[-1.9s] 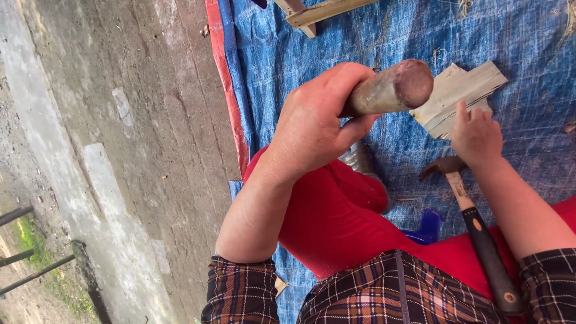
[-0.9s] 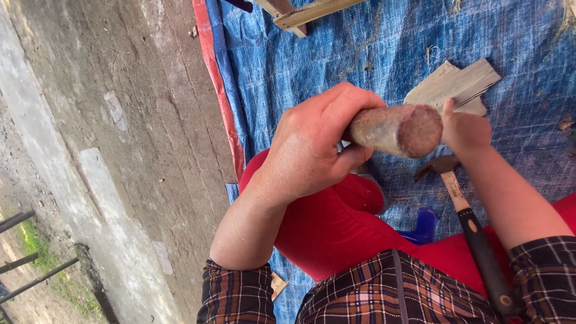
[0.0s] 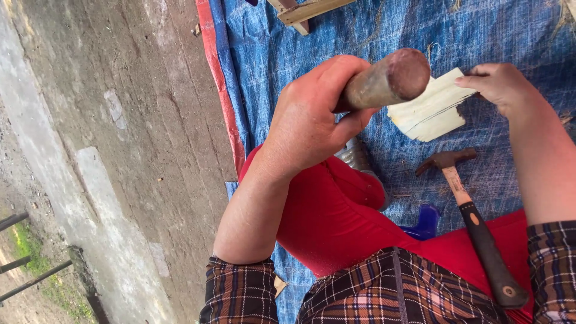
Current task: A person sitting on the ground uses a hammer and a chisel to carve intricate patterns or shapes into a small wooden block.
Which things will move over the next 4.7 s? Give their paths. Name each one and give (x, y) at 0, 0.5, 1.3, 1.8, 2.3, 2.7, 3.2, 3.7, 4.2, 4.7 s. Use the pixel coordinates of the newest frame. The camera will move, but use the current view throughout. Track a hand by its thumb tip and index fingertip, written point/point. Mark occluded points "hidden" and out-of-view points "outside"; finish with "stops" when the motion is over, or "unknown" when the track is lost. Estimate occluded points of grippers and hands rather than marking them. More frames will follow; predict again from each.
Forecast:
chisel with round handle: (380, 84) (390, 84) (441, 102) (446, 82) (463, 91) (458, 91) (450, 95) stops
flat carved wooden block: (430, 107) (441, 105) (445, 116) stops
claw hammer with black grip: (472, 216) (472, 216) (472, 216) (474, 221) (532, 247) (525, 243) (518, 238) (512, 233) (513, 233) (575, 235)
left hand: (370, 114)/(372, 74) (384, 114)/(381, 79) (441, 125)/(452, 95) (447, 100)/(450, 72) (473, 104)/(468, 81) (463, 98)/(472, 82) (454, 103)/(471, 91) (451, 107)/(460, 80) (453, 103)/(460, 77) (448, 108)/(454, 80)
right hand: (460, 84)/(467, 76) (458, 136)/(458, 134) (449, 156)/(462, 138) (453, 202)/(455, 186) (525, 220)/(511, 196) (515, 216)/(497, 192) (507, 211)/(490, 188) (500, 207)/(484, 186) (501, 206)/(484, 184) (543, 203)/(543, 175)

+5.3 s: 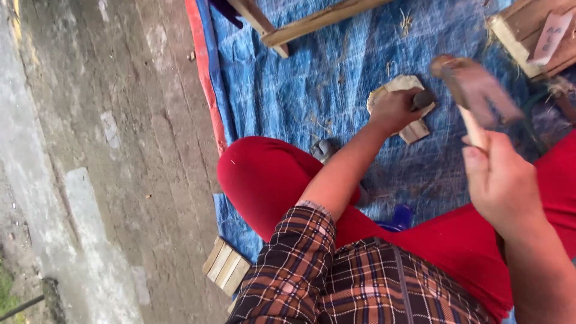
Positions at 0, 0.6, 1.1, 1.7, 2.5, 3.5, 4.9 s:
claw hammer with black grip: (491, 162) (507, 169) (501, 167) (523, 172) (478, 164) (476, 169) (539, 185)
left hand: (417, 113)/(423, 96) (422, 113)/(426, 98) (420, 116)/(424, 103) (421, 111)/(425, 97) (419, 114)/(421, 102) stops
right hand: (472, 154)/(474, 140) (486, 153)/(493, 149) (480, 155)/(488, 146) (502, 160)/(495, 145) (460, 149)/(475, 145) (458, 158)/(474, 157) (518, 180)/(516, 171)

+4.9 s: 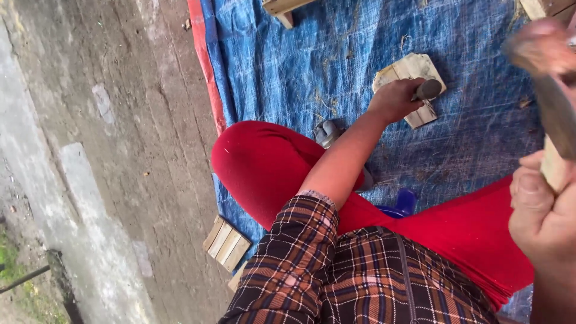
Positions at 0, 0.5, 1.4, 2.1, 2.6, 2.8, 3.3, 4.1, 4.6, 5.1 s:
chisel with round handle: (425, 91) (423, 95) (425, 91) (426, 89) (425, 90) (426, 89) (428, 91) (425, 93) (437, 90) (438, 88)
claw hammer with black grip: (555, 180) (548, 175) (531, 167) (487, 159) (482, 156) (517, 165) (516, 163) (481, 164) (517, 182) (512, 168)
left hand: (417, 103)/(428, 88) (416, 105)/(426, 91) (423, 105)/(435, 87) (423, 105)/(431, 89) (419, 105)/(429, 89) (419, 106)/(431, 87) (420, 107)/(432, 90) (418, 110)/(426, 97) (444, 102)/(439, 85) (440, 101)/(441, 89)
right hand: (532, 174)/(531, 164) (531, 169)/(523, 159) (511, 155)/(512, 150) (472, 151)/(487, 149) (465, 149)/(481, 147) (498, 159)/(495, 154) (496, 154)/(501, 156) (462, 152)/(479, 149) (509, 166)/(501, 168) (490, 154)/(501, 151)

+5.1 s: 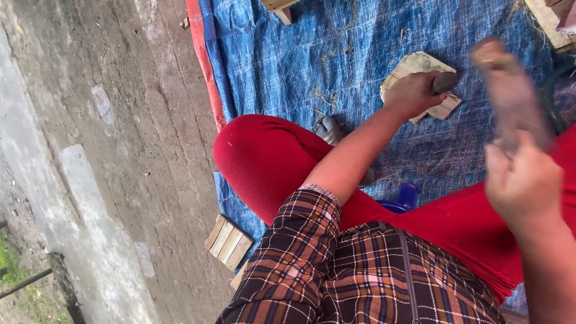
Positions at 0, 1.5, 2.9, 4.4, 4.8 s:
chisel with round handle: (440, 84) (437, 87) (441, 88) (435, 117) (409, 69)
claw hammer with black grip: (516, 162) (548, 169) (536, 170) (456, 149) (457, 149)
left hand: (443, 97)/(443, 85) (435, 101)/(436, 91) (435, 102)/(437, 91) (430, 122)/(442, 107) (420, 81)/(413, 75)
right hand: (493, 149)/(505, 146) (524, 159)/(525, 150) (522, 159)/(523, 157) (454, 124)/(448, 132) (454, 123)/(450, 130)

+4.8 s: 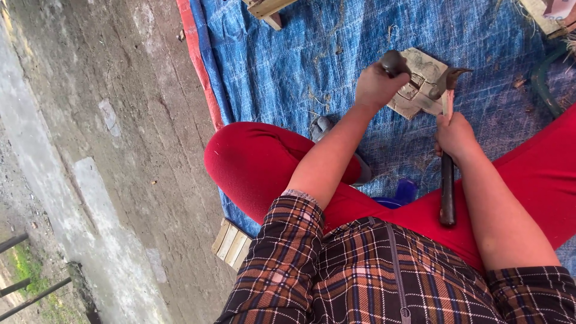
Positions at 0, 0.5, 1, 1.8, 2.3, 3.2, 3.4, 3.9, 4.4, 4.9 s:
chisel with round handle: (393, 66) (410, 74) (411, 72) (417, 81) (419, 83) (420, 88) (415, 92) (420, 94) (421, 88) (427, 90)
claw hammer with black grip: (447, 142) (447, 141) (447, 142) (457, 143) (546, 156) (443, 152) (470, 159) (472, 154) (548, 169) (524, 160)
left hand: (405, 78)/(399, 71) (422, 87)/(415, 73) (419, 87)/(413, 76) (416, 95)/(420, 80) (417, 97)/(418, 83) (418, 103)/(414, 95) (416, 100)/(414, 92) (416, 105)/(414, 95) (420, 102)/(427, 88) (423, 103)/(428, 92)
right hand: (443, 117)/(439, 124) (444, 116)/(440, 122) (443, 117)/(439, 122) (448, 119)/(444, 125) (526, 155)/(516, 144) (430, 158)/(446, 160) (459, 160)/(460, 165) (457, 149)/(472, 146) (521, 183)/(517, 167) (503, 164)/(505, 148)

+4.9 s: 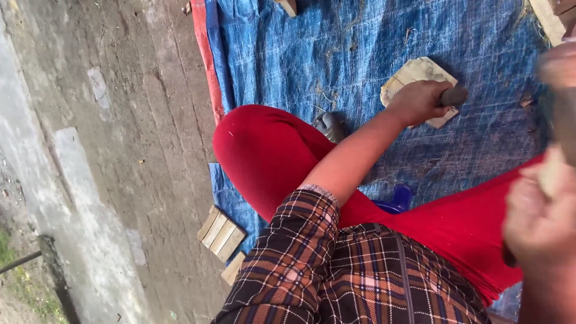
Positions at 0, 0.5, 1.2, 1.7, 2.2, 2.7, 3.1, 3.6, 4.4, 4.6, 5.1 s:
chisel with round handle: (448, 97) (450, 98) (439, 93) (433, 92) (431, 92) (425, 84) (427, 80) (437, 88) (443, 90) stops
claw hammer with black grip: (552, 180) (469, 171) (461, 157) (461, 156) (453, 157) (456, 156) (458, 155) (457, 155) (492, 163) (554, 177) (562, 181)
left hand: (442, 111)/(449, 100) (443, 110)/(449, 101) (438, 109)/(445, 91) (432, 108)/(434, 94) (429, 107)/(437, 93) (425, 103)/(426, 83) (429, 98)/(430, 79) (436, 105)/(440, 89) (435, 108)/(445, 89) stops
right hand: (529, 181)/(533, 166) (462, 140)/(455, 151) (454, 132)/(450, 142) (454, 133)/(449, 145) (444, 133)/(448, 146) (449, 132)/(446, 146) (450, 133)/(448, 146) (447, 131)/(447, 145) (482, 145)/(484, 151) (542, 181)/(525, 165) (554, 178)/(538, 166)

